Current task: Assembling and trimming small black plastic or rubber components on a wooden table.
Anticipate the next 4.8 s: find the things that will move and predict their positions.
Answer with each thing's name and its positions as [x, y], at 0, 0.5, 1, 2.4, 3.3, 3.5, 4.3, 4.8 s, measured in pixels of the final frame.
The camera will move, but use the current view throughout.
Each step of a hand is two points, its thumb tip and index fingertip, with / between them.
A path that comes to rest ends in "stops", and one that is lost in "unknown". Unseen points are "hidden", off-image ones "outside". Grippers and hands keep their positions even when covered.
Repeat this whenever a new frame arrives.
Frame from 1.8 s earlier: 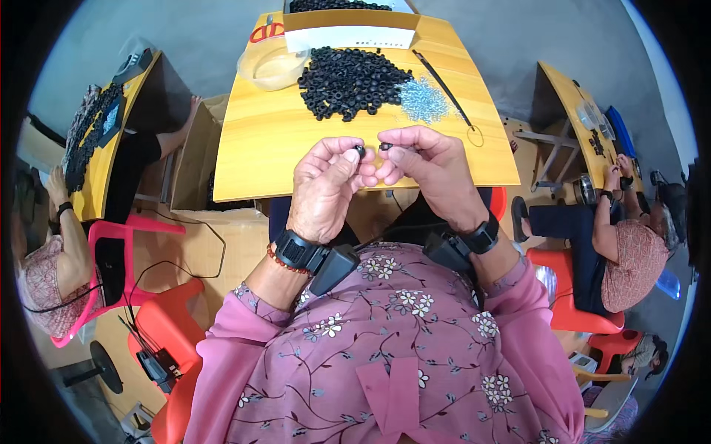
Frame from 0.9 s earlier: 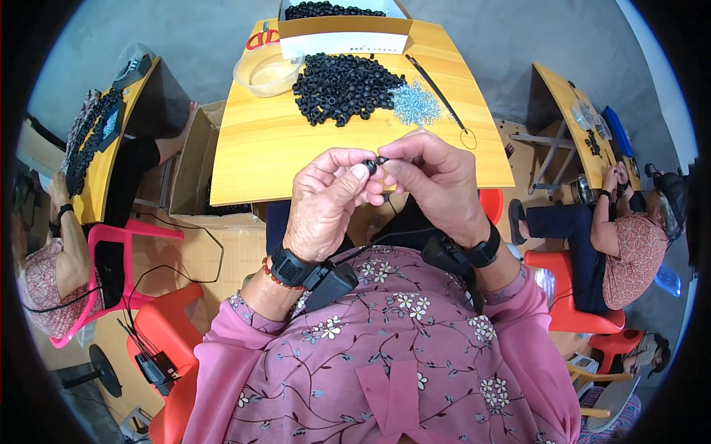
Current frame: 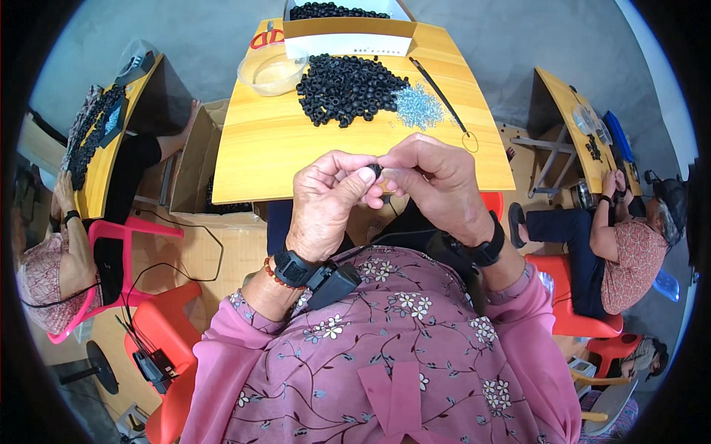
small black plastic plunger: [380, 168] [376, 165] [369, 167] hidden [366, 167] [367, 163] [375, 169] [379, 178]
left hand: [365, 172]/[370, 162] [364, 171]/[368, 163] [358, 169]/[365, 168] [360, 167]/[365, 164] [357, 167]/[349, 168] [352, 162]/[351, 162] [359, 171]/[361, 164] [367, 178]/[367, 174]
right hand: [391, 172]/[387, 163] [387, 167]/[380, 158] [380, 171]/[370, 163] [368, 193]/[379, 174] [364, 191]/[368, 171] [375, 182]/[368, 160] [389, 178]/[385, 168] [390, 192]/[385, 178]

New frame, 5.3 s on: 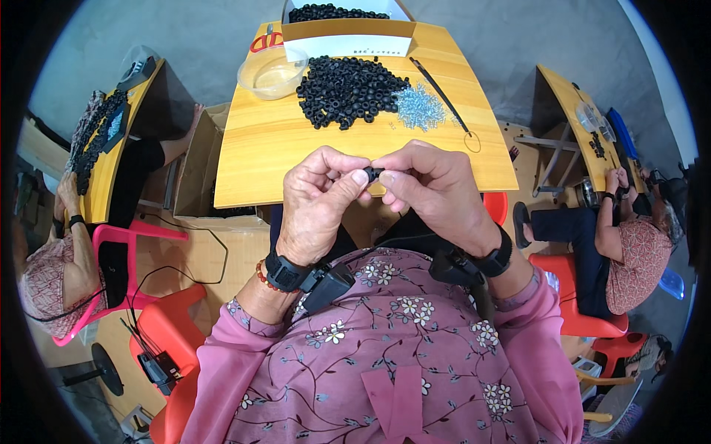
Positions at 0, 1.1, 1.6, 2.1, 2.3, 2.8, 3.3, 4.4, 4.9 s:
black round plastic housing: [369, 174] [365, 170] [367, 169] [364, 167] [364, 167] [366, 173] [362, 170] [353, 165] [354, 164]
small black plastic plunger: [378, 171] [375, 166] [376, 163] [373, 163] [372, 163] hidden hidden hidden [360, 159]
left hand: [362, 173]/[362, 168] [360, 172]/[355, 166] [362, 176]/[357, 167] [358, 170]/[355, 158] [358, 172]/[354, 160] [361, 179]/[360, 171] [359, 174]/[360, 161] [350, 167]/[347, 163] [352, 167]/[350, 163]
right hand: [390, 177]/[378, 171] [382, 173]/[381, 167] [381, 169]/[381, 165] [379, 168]/[380, 164] [379, 169]/[381, 164] [386, 176]/[383, 175] [378, 178]/[375, 172] [365, 174]/[354, 155] [367, 168]/[362, 161]

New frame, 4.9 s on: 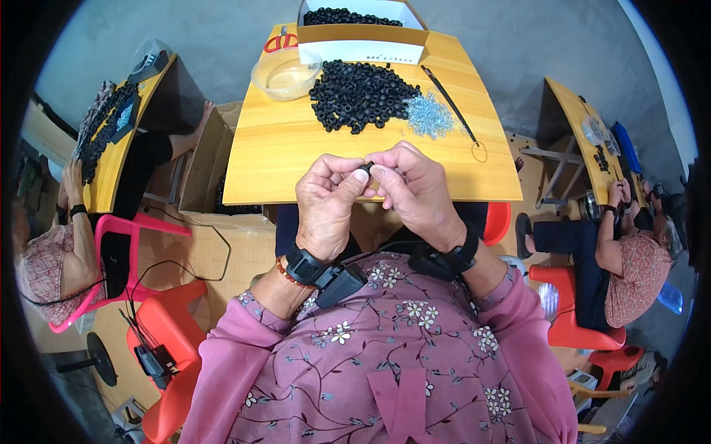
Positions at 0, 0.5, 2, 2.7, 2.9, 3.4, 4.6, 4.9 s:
black round plastic housing: [364, 169] [361, 167] [371, 179] [375, 177] [377, 176] [375, 182] stops
left hand: [363, 172]/[361, 167] [356, 170]/[350, 170] [359, 172]/[367, 176] [366, 175]/[371, 169] [366, 175]/[371, 166] [364, 176]/[372, 173] [367, 178]/[369, 178] [367, 182]/[371, 180]
right hand: [377, 173]/[372, 166] [372, 170]/[368, 159] [370, 191]/[373, 172] [389, 175]/[384, 172] [391, 172]/[387, 170] [388, 179]/[384, 173] [389, 188]/[388, 180] [387, 185]/[384, 179]

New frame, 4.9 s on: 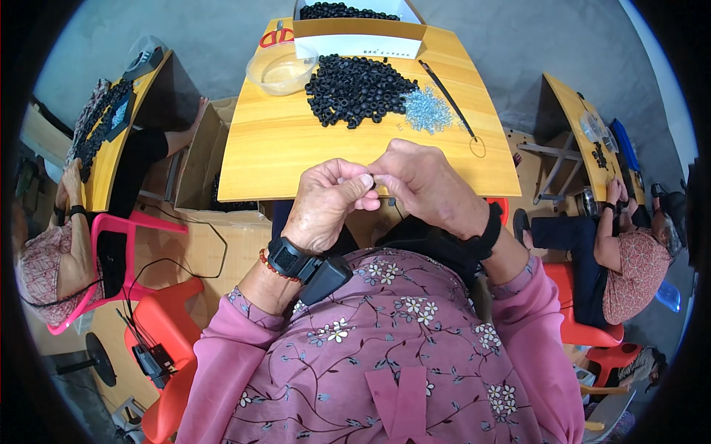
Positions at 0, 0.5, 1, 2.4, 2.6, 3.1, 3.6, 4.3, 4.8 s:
small black plastic plunger: hidden [364, 164] [377, 167] [383, 168] [383, 166] [383, 165] [382, 171] hidden hidden
left hand: [365, 176]/[369, 175] [350, 166]/[356, 166] [356, 166]/[368, 173] [378, 178]/[379, 176] [378, 176]/[379, 176] [377, 175]/[378, 175] [380, 180]/[378, 179] [367, 175]/[373, 179] [365, 176]/[372, 182]
right hand: [385, 179]/[382, 174] [366, 192]/[371, 169] [369, 188]/[386, 175] [390, 174]/[386, 171] [390, 172]/[388, 171] [392, 172]/[392, 171] [392, 185]/[388, 174] [378, 195]/[385, 175] [373, 194]/[378, 178]

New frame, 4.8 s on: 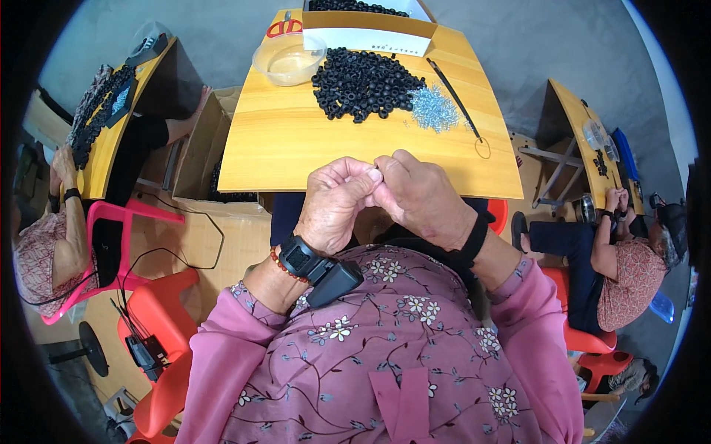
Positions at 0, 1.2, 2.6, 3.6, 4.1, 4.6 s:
black round plastic housing: hidden [373, 166] [383, 166] [321, 137] hidden hidden
left hand: [371, 172]/[377, 178] [363, 163]/[370, 169] [362, 160]/[374, 168] [309, 138]/[317, 141] [195, 121]/[186, 126] [228, 137]/[223, 127]
right hand: [377, 191]/[383, 174] [374, 186]/[384, 170] [385, 179]/[399, 169] [394, 173]/[400, 156] [402, 171]/[402, 165] [408, 162]/[406, 161]

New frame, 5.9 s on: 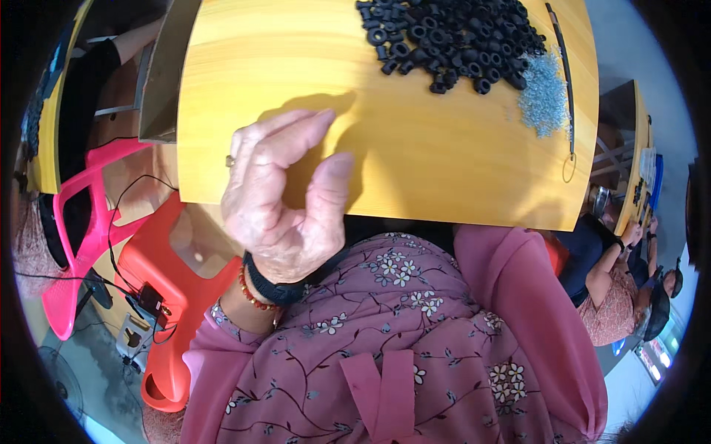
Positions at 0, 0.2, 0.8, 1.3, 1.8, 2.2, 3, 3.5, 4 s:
left hand: [338, 153]/[321, 120] [292, 141]/[272, 112] [87, 175]/[95, 150] [90, 260]/[99, 208] [207, 162]/[163, 128] [274, 133]/[217, 79] [302, 139]/[238, 84] [307, 140]/[249, 81] [181, 164]/[172, 139]
right hand: [447, 260]/[442, 248] [387, 207]/[384, 196] [456, 222]/[428, 222] [388, 175]/[388, 180] [387, 152]/[387, 156] [382, 127]/[380, 130] [380, 126]/[377, 126] [403, 135]/[401, 133] [404, 145]/[399, 140]

